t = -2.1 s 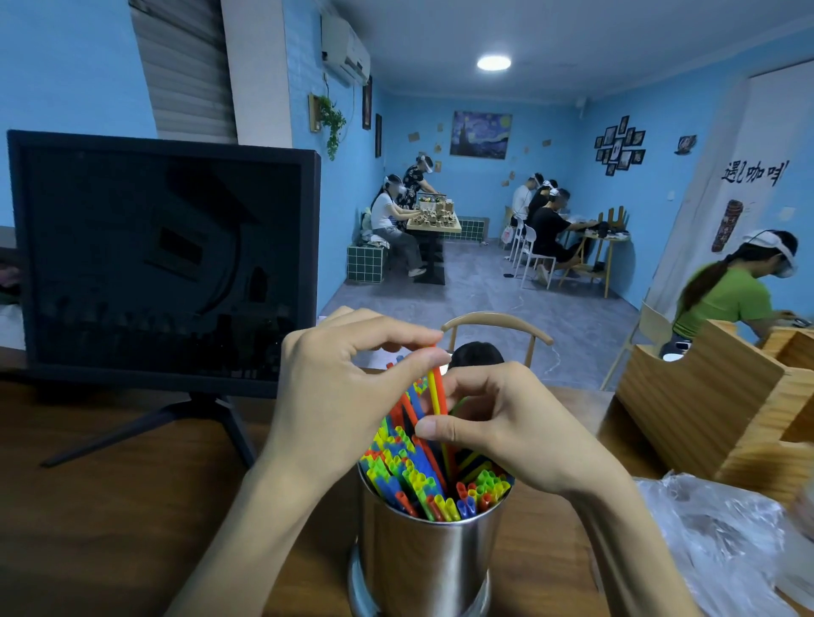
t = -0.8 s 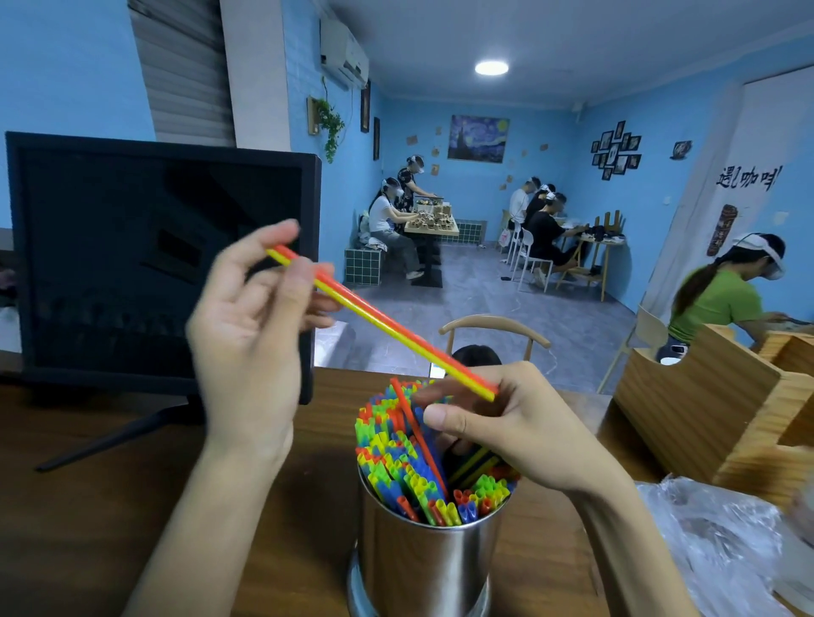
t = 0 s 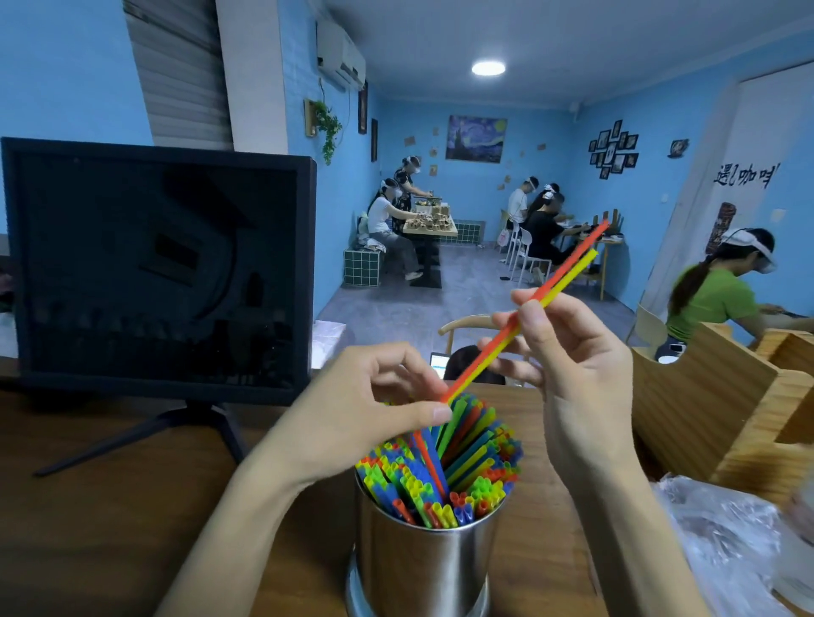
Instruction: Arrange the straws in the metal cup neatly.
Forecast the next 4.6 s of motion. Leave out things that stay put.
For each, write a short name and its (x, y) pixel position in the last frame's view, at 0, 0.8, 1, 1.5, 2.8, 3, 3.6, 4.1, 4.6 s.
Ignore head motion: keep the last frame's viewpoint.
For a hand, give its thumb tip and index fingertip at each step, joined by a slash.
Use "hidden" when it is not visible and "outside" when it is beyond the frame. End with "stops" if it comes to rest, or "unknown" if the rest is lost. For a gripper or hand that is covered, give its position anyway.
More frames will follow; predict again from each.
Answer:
red and yellow straw pair: (525, 314) (448, 395) (450, 446) hidden hidden hidden hidden hidden hidden
green, red and blue straw bunch: hidden hidden hidden hidden hidden hidden (411, 398) (425, 383) (437, 360)
left hand: (447, 410)/(438, 398) (431, 389)/(438, 376) (434, 406)/(438, 391) (432, 405)/(428, 385) (436, 396)/(447, 378) (438, 408)/(450, 382) (417, 364)/(424, 343) (428, 362)/(435, 328) (450, 371)/(435, 315)
right hand: (530, 310)/(513, 299) (442, 400)/(434, 326) (428, 402)/(439, 410) (447, 378)/(443, 362) (428, 398)/(433, 392) (427, 399)/(437, 397) (427, 420)/(416, 400) (414, 418)/(421, 422) (419, 401)/(423, 410)

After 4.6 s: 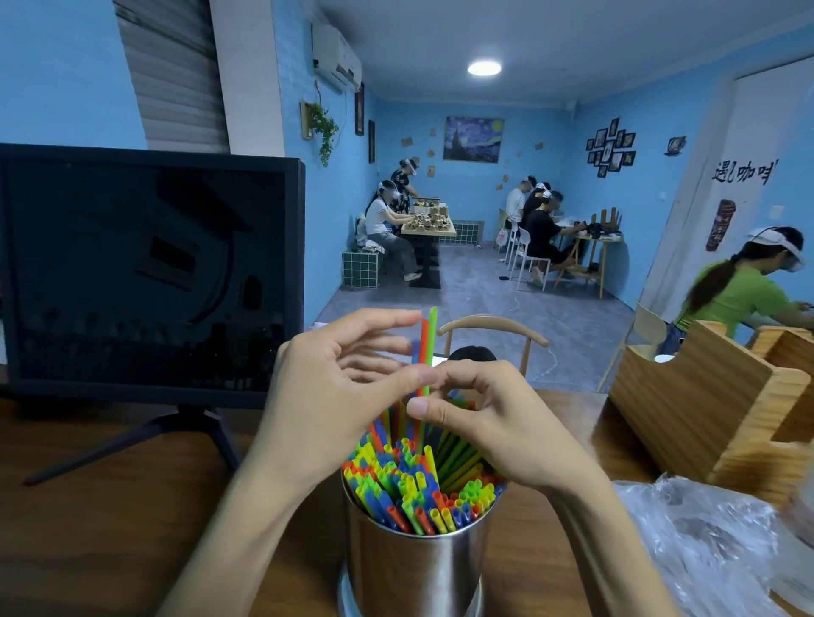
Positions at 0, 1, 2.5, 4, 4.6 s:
green, red and blue straw bunch: (424, 363) (414, 372) (472, 316) hidden hidden
left hand: (435, 374)/(420, 317) (417, 361)/(415, 328) (397, 359)/(385, 346) (440, 411)/(442, 408) (433, 459)/(432, 424)
right hand: (406, 405)/(410, 413) (397, 417)/(404, 431) (510, 315)/(496, 318) (412, 449)/(415, 391) (425, 411)/(415, 390)

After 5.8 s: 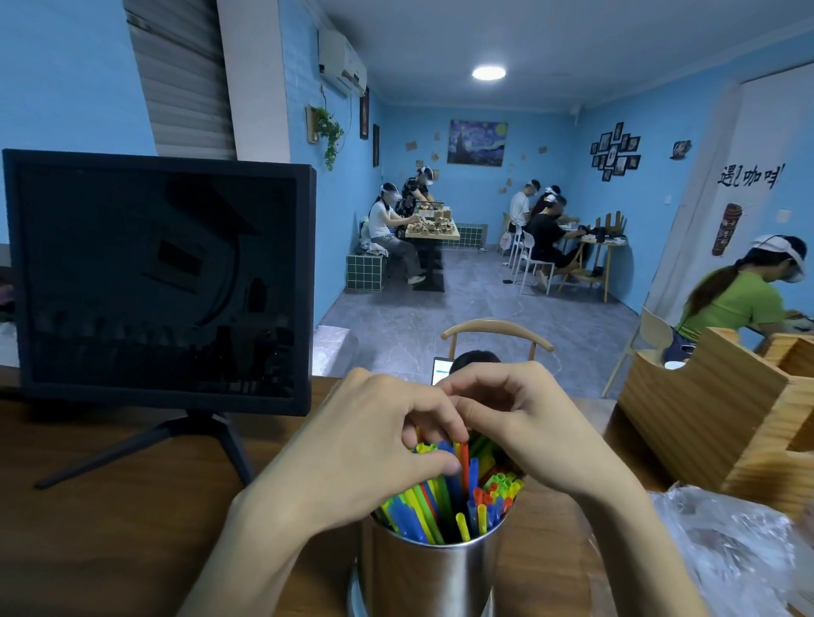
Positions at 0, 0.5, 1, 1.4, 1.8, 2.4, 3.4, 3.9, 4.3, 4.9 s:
yellow straw: hidden hidden hidden (435, 430) (416, 382) (513, 330) (447, 458) hidden hidden hidden
left hand: (466, 468)/(468, 441) (457, 502)/(429, 441) (449, 466)/(439, 438) (431, 405)/(442, 386) (405, 333)/(400, 302) (417, 394)/(411, 369) (430, 403)/(433, 373) (421, 403)/(422, 386) (421, 401)/(427, 384) (408, 390)/(417, 387)
right hand: (454, 402)/(436, 404) (449, 401)/(436, 401) (449, 401)/(435, 401) (443, 413)/(430, 409) (437, 439)/(436, 422) (548, 320)/(523, 321) (426, 413)/(434, 415) (400, 453)/(412, 439) (395, 481)/(390, 450) (396, 480)/(379, 451)

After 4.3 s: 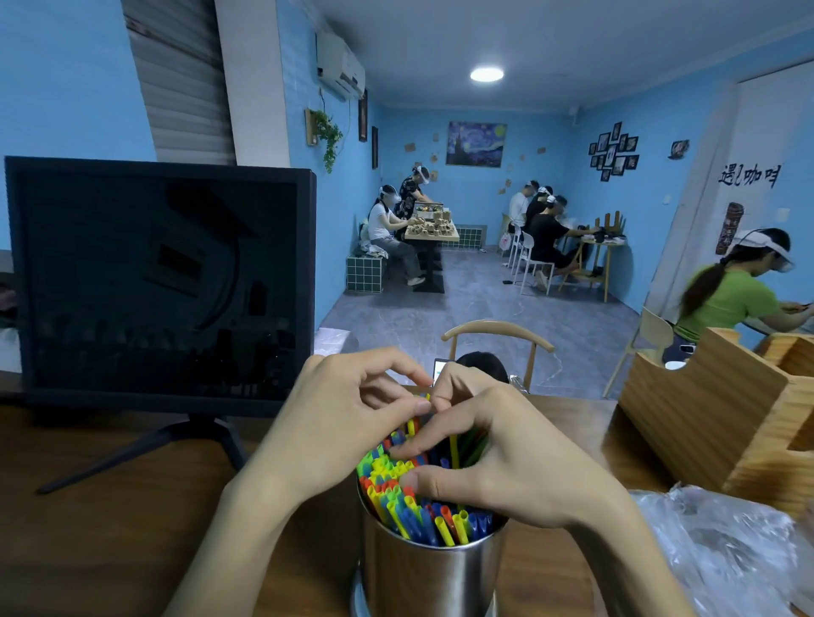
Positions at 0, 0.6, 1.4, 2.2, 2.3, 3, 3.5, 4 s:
yellow straw: hidden hidden (495, 384) (354, 343) (372, 369) hidden hidden hidden
left hand: (423, 404)/(429, 388) (410, 394)/(418, 390) (458, 452)/(452, 434) (293, 289)/(271, 252) (328, 301)/(311, 263) (412, 420)/(426, 425) (398, 384)/(429, 412) (426, 392)/(440, 384)
right hand: (398, 485)/(392, 454) (399, 483)/(381, 454) (551, 309)/(549, 290) (432, 436)/(437, 423) (418, 438)/(427, 445) (396, 473)/(397, 458) (400, 456)/(390, 436) (444, 392)/(442, 388)

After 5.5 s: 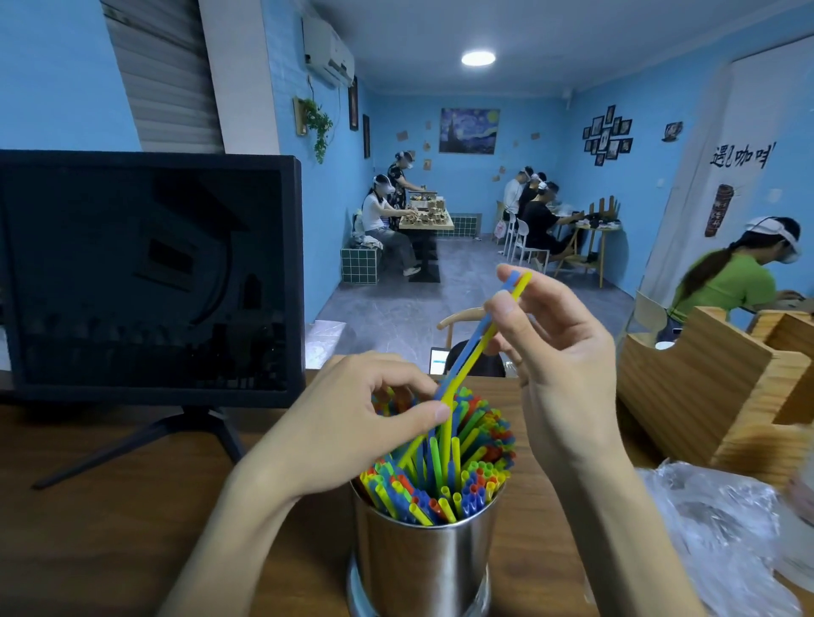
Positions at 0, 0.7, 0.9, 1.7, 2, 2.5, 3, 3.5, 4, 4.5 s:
blue and yellow straw pair: (471, 356) (377, 336) (370, 327) (391, 342) (402, 348) (423, 367) hidden hidden hidden hidden
yellow straw: hidden hidden hidden hidden hidden hidden hidden (447, 399) (350, 315) (507, 305)
left hand: (448, 405)/(444, 405) (358, 314)/(331, 310) (350, 299)/(308, 270) (405, 331)/(362, 239) (415, 343)/(397, 268) (425, 343)/(413, 276) (450, 356)/(445, 344) (460, 396)/(441, 376) (299, 273)/(325, 281) (439, 374)/(420, 356)
right hand: (498, 302)/(498, 276) (478, 363)/(467, 350) (464, 381)/(459, 361) (394, 421)/(411, 385) (394, 413)/(416, 411) (404, 404)/(410, 379) (414, 395)/(421, 386) (446, 348)/(444, 334) (432, 390)/(415, 381) (518, 312)/(490, 304)

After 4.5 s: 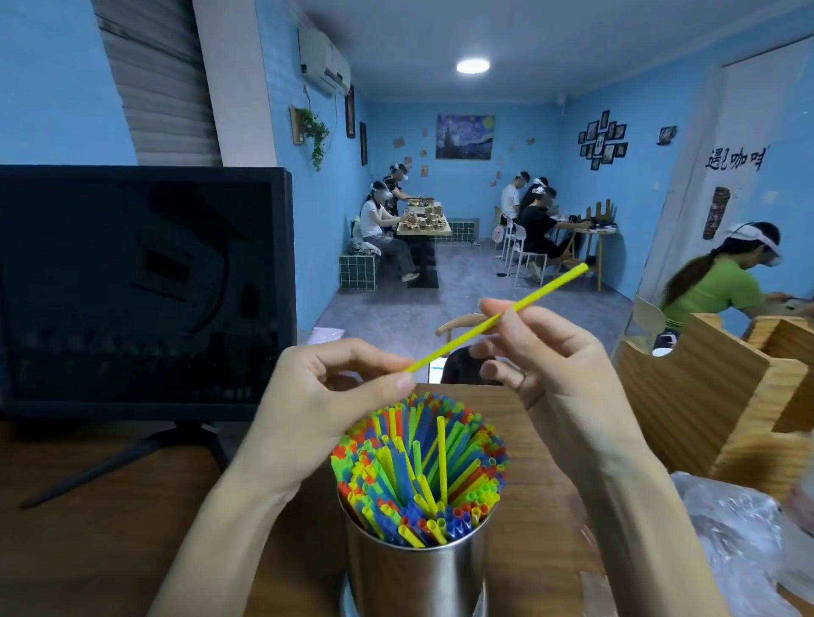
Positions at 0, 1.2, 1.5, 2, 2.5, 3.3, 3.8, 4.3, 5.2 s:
yellow straw: (496, 319) (436, 433) (437, 454) hidden hidden hidden hidden hidden hidden
blue straw: hidden hidden hidden (407, 452) (392, 371) (423, 379) hidden hidden hidden
left hand: (428, 390)/(409, 371) (393, 477)/(424, 454) (404, 461)/(430, 441) (426, 415)/(414, 397) (264, 287)/(272, 276) (397, 418)/(400, 400) (395, 387)/(404, 386) (393, 396)/(391, 404) unknown
right hand: (506, 327)/(478, 318) (416, 394)/(434, 373) (408, 386)/(434, 394) (417, 382)/(431, 405) (420, 397)/(404, 350) (418, 400)/(412, 323) (419, 378)/(420, 401) (423, 379)/(413, 381) (391, 429)/(381, 393)

